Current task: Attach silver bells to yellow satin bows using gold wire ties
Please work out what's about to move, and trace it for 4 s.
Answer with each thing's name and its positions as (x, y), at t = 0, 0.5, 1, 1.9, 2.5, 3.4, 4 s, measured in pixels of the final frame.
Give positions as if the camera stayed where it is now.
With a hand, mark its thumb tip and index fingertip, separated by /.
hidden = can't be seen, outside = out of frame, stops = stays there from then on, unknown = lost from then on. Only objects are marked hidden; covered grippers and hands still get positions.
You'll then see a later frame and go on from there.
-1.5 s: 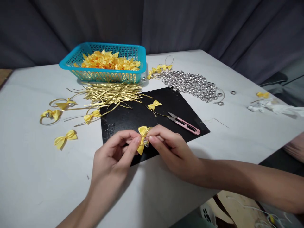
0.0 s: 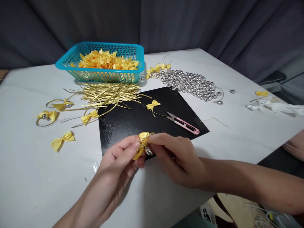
left hand: (147, 143)/(149, 140) (149, 147)/(147, 140) (144, 140)/(146, 139) (146, 142)/(152, 139) (147, 142)/(147, 153) (143, 138)/(138, 143) (145, 144)/(136, 156)
right hand: (156, 147)/(147, 154) (156, 146)/(149, 155) (156, 146)/(148, 153) (155, 148)/(146, 155) (155, 147)/(147, 154) (154, 147)/(148, 144) (152, 148)/(147, 146)

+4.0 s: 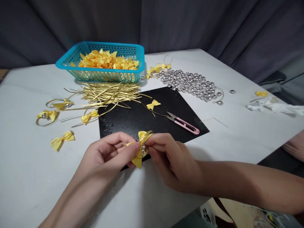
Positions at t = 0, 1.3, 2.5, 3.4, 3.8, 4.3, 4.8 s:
yellow satin bow with silver bell: (142, 148) (137, 140) (136, 145) (139, 144) (140, 148) (136, 145) (134, 144)
gold wire tie: (146, 136) (141, 141) (140, 145) (143, 144) (142, 152) stops
left hand: (145, 143)/(136, 156) (141, 138)/(139, 142) (136, 141)/(134, 149) (141, 141)/(137, 147) (142, 145)/(140, 145) (137, 139)/(134, 150) (139, 138)/(139, 149)
right hand: (152, 148)/(147, 146) (151, 145)/(145, 149) (146, 151)/(140, 140) (150, 137)/(148, 148) (146, 149)/(145, 148) (146, 144)/(142, 146) (145, 144)/(143, 144)

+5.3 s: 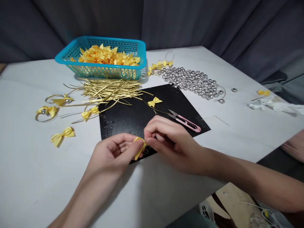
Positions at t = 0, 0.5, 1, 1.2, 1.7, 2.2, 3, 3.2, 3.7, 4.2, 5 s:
yellow satin bow with silver bell: (141, 146) (141, 141) (141, 142) (142, 142) (141, 140) (143, 144) (144, 142) (140, 137) (140, 137) (144, 147) (150, 153)
gold wire tie: (145, 144) (146, 141) (145, 137) (146, 140) (147, 137) (147, 142) (146, 135) (140, 131) (148, 138) (147, 143) (153, 151)
left hand: (148, 141)/(145, 147) (143, 136)/(141, 148) (144, 139)/(143, 149) (144, 138)/(142, 150) (142, 137)/(141, 147) (145, 137)/(144, 150) (144, 136)/(143, 144) (140, 134)/(140, 141) (139, 135)/(137, 143) (152, 144)/(144, 150) (154, 149)/(150, 156)
right hand: (146, 139)/(150, 146) (145, 138)/(148, 132) (145, 138)/(145, 131) (147, 135)/(148, 136) (149, 128)/(147, 130) (148, 137)/(148, 139) (151, 124)/(148, 132) (143, 146)/(140, 137) (149, 130)/(150, 132) (143, 140)/(144, 138) (147, 136)/(146, 140)

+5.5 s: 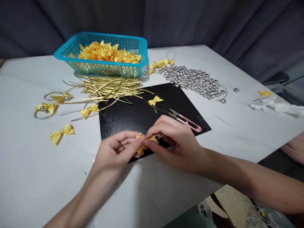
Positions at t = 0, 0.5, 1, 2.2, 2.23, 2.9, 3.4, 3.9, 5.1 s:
yellow satin bow with silver bell: (146, 142) (147, 145) (147, 143) (143, 138) (144, 138) (140, 131) (141, 131) (134, 126) (138, 156)
gold wire tie: (152, 136) (152, 134) (162, 140) (155, 139) (155, 140) (149, 130) (151, 128) (154, 119) (140, 122)
left hand: (147, 137)/(145, 141) (150, 140)/(147, 144) (147, 140)/(145, 146) (143, 134)/(142, 138) (144, 135)/(142, 139) (139, 130)/(139, 131) (138, 129)/(136, 129) (131, 125)/(129, 125) (134, 158)/(134, 161)
right hand: (147, 140)/(148, 140) (146, 132)/(150, 143) (153, 129)/(160, 135) (152, 124)/(149, 123) (150, 127)/(147, 126) (151, 129)/(148, 132) (154, 127)/(153, 132) (169, 104)/(171, 111) (139, 95)/(142, 88)

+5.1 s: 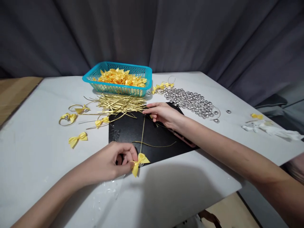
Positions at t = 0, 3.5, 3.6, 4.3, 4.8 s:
yellow satin bow with silver bell: (139, 163) (133, 169) stops
gold wire tie: (143, 134) (128, 152) (130, 148) (135, 153) (134, 155)
left hand: (135, 165)/(135, 167) (118, 135)/(122, 144) (117, 136)/(115, 148) (134, 153)/(124, 172) (133, 154)/(121, 172)
right hand: (143, 111)/(146, 106) (130, 134)/(137, 145) (134, 130)/(140, 141) (132, 157)/(139, 155) (129, 161)/(140, 156)

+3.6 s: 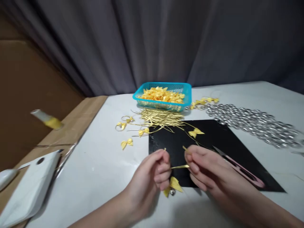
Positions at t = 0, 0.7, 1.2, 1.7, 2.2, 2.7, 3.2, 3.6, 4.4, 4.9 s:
yellow satin bow with silver bell: (172, 187) (172, 187) (172, 187) (172, 187) (172, 187) (172, 187) (172, 187) (177, 184) (175, 165) (176, 167)
gold wire tie: (180, 167) (182, 173) (182, 174) (181, 174) (181, 174) (178, 173) (183, 155) (188, 161) (180, 165) (181, 164)
left hand: (166, 152)/(166, 163) (180, 172)/(172, 189) (180, 173)/(169, 188) (180, 172)/(174, 189) (177, 173)/(168, 185) (177, 175)/(168, 187) (174, 182)/(167, 179) (175, 179)/(172, 186) (176, 163)/(175, 163) (178, 164)/(179, 166)
right hand: (186, 151)/(190, 162) (182, 176)/(187, 176) (180, 180)/(187, 178) (178, 176)/(187, 177) (180, 173)/(188, 177) (177, 177)/(181, 177) (190, 159)/(193, 166) (190, 162)/(196, 169) (182, 170)/(180, 175) (182, 165)/(181, 170)

